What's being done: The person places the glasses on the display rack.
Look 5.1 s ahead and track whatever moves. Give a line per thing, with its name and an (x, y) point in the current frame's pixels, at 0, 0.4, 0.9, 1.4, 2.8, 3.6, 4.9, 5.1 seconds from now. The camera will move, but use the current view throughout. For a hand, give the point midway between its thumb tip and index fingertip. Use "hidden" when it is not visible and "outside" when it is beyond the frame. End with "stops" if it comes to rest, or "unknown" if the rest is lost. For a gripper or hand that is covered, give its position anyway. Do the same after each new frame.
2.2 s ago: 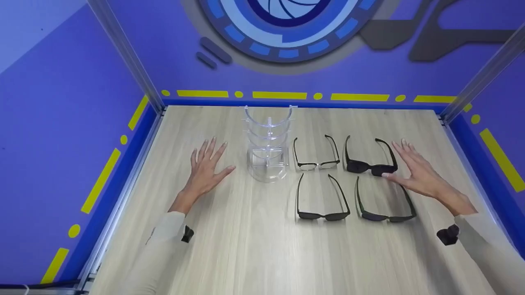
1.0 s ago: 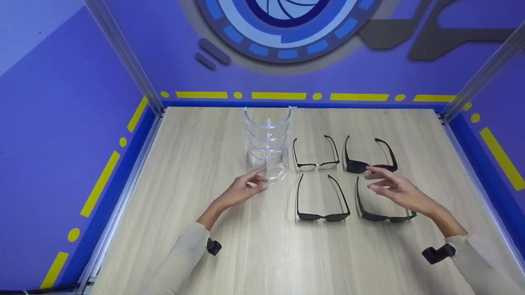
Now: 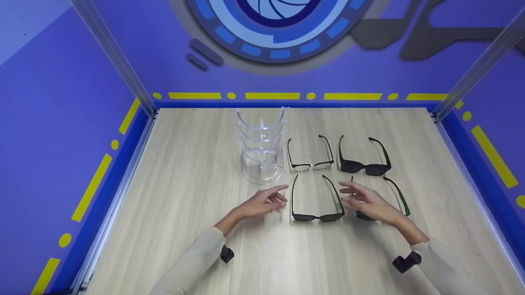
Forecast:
slim black sunglasses: (317, 217) (317, 217) (318, 217) (318, 217) (305, 220) (291, 211) (275, 197) (274, 194)
left hand: (289, 197) (294, 200) (298, 203) (298, 202) (283, 204) (270, 195) (254, 185) (252, 183)
right hand: (344, 194) (343, 196) (341, 198) (339, 200) (330, 202) (319, 194) (301, 181) (300, 178)

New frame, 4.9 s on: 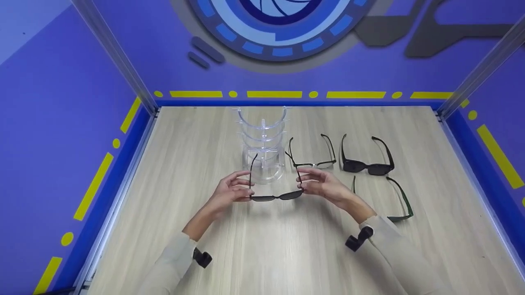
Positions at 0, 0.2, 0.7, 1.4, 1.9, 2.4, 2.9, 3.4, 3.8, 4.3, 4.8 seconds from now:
slim black sunglasses: (276, 197) (275, 194) (271, 188) (267, 176) (266, 169) (264, 165) stops
left hand: (255, 185) (253, 183) (249, 179) (246, 167) (245, 161) (244, 156) (244, 155) (244, 155) (244, 155) (241, 156) (233, 165)
right hand: (303, 181) (302, 178) (297, 174) (292, 165) (290, 159) (289, 155) (287, 154) (287, 156) (287, 156) (295, 156) (303, 164)

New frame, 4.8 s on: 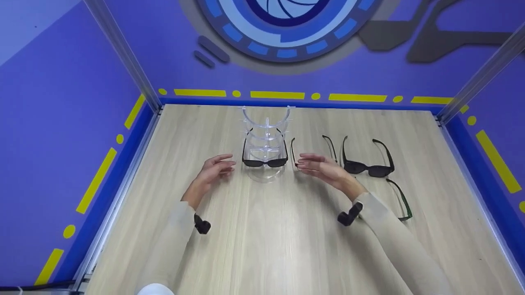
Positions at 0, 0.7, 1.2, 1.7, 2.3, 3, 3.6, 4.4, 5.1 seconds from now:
left hand: (236, 163) (244, 175) (257, 178) (272, 185) (296, 193) (323, 202) (343, 202) (354, 201) (357, 203)
right hand: (305, 164) (313, 176) (327, 176) (350, 175) (380, 180) (421, 189) (424, 203) (416, 206) (410, 210)

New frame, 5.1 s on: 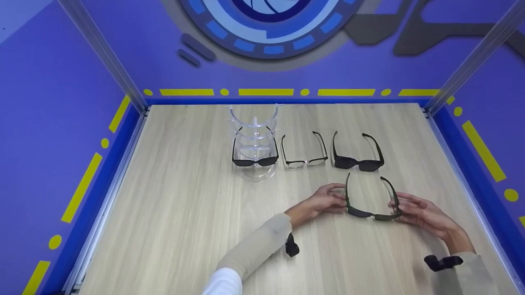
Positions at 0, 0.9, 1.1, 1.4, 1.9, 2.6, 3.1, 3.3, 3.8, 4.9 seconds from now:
green-framed sunglasses: (373, 216) (372, 217) (371, 217) (366, 219) (358, 217) (347, 212) (338, 207) (335, 208) (317, 209) (298, 198)
left hand: (348, 198) (349, 197) (347, 196) (342, 198) (333, 199) (320, 195) (312, 191) (308, 193) (291, 195) (271, 184)
right hand: (400, 203) (400, 203) (398, 203) (394, 203) (386, 200) (375, 193) (365, 189) (361, 188) (342, 187) (325, 178)

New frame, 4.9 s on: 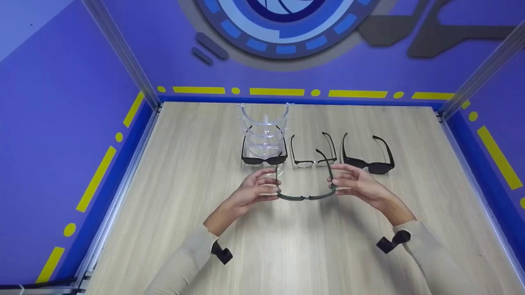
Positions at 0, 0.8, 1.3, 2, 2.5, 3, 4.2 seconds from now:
green-framed sunglasses: (306, 197) (287, 186) (278, 178) (272, 169) (270, 162) (267, 157) (266, 150)
left hand: (279, 183) (261, 173) (253, 166) (247, 158) (246, 153) (245, 147) (245, 141)
right hand: (334, 178) (314, 166) (307, 160) (301, 154) (299, 150) (296, 146) (292, 141)

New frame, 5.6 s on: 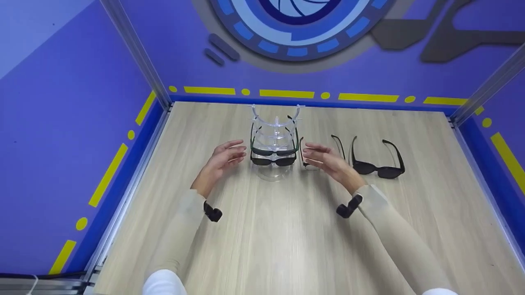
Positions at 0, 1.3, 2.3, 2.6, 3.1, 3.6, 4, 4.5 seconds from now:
left hand: (246, 149) (260, 174) (282, 183) (290, 184) (302, 179) (305, 172) (308, 171) (308, 179)
right hand: (310, 153) (326, 177) (343, 180) (347, 180) (350, 177) (348, 173) (347, 171) (348, 179)

